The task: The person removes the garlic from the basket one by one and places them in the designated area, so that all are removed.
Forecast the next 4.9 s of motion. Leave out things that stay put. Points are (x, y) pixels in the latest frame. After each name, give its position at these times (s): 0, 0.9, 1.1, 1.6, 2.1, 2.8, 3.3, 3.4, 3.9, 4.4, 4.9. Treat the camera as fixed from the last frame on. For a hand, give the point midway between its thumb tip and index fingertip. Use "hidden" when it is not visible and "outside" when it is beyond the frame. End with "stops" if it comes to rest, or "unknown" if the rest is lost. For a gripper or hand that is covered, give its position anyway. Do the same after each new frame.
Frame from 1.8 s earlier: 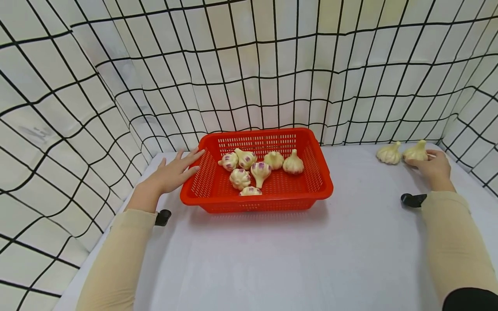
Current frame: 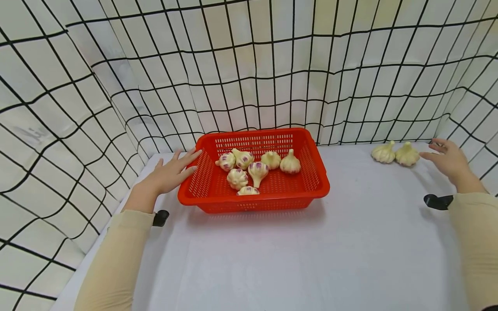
right hand: (417, 143) (396, 123) (388, 121) (366, 118) (341, 121) (311, 121) (293, 125) (289, 126) (270, 129) (261, 140) (260, 152)

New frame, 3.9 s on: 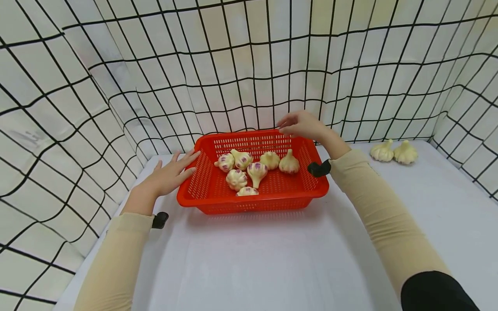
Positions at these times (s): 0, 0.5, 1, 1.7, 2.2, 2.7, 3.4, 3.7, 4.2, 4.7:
white garlic bulb: (269, 160) (269, 160) (269, 160) (269, 161) (268, 160) (267, 160) (266, 156) (268, 154) (268, 151) (267, 150)
right hand: (269, 129) (260, 140) (259, 152) (258, 157) (256, 159) (255, 160) (254, 155) (257, 153) stops

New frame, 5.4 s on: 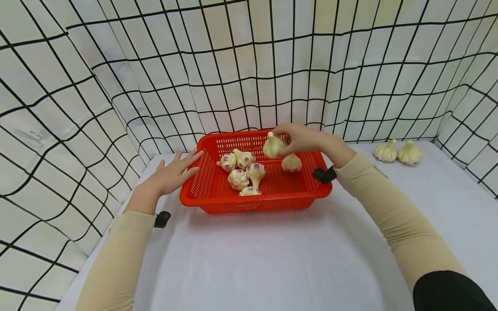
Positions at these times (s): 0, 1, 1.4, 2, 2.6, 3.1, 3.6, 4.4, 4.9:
white garlic bulb: (274, 147) (291, 146) (303, 146) (322, 140) (341, 138) (356, 139) (366, 142) (396, 143) (412, 145)
right hand: (265, 146) (282, 147) (294, 147) (314, 142) (332, 140) (345, 141) (357, 143) (385, 143) (401, 142)

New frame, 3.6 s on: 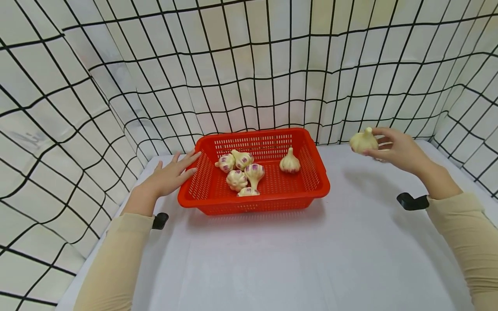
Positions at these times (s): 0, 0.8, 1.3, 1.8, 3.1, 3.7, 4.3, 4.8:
white garlic bulb: (363, 142) (392, 142) (409, 144) (424, 143) (441, 153) (438, 156) (433, 155) (433, 154)
right hand: (354, 143) (382, 142) (398, 142) (416, 139) (433, 149) (430, 151) (424, 151) (424, 150)

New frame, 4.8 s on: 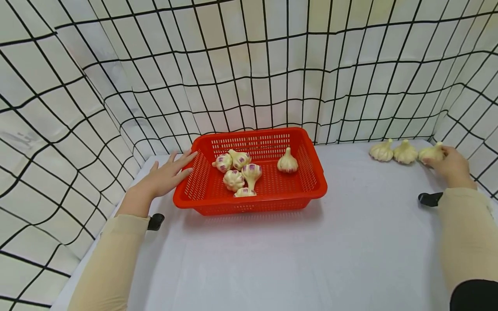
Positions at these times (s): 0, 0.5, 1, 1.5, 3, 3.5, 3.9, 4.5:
right hand: (423, 150) (422, 150) (422, 150) (432, 148) (410, 120) (383, 115) (359, 114) (327, 112)

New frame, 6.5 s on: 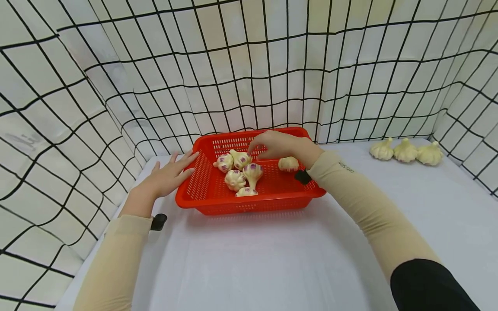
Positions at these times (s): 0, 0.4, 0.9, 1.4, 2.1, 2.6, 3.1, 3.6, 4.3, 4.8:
purple-streaked garlic bulb: (253, 174) (253, 174) (252, 174) (253, 174) (257, 173) (260, 168) (262, 162) (265, 156) (271, 148) (280, 142)
right hand: (244, 158) (241, 166) (238, 173) (239, 175) (242, 176) (244, 172) (248, 165) (253, 157) (259, 149) (269, 144)

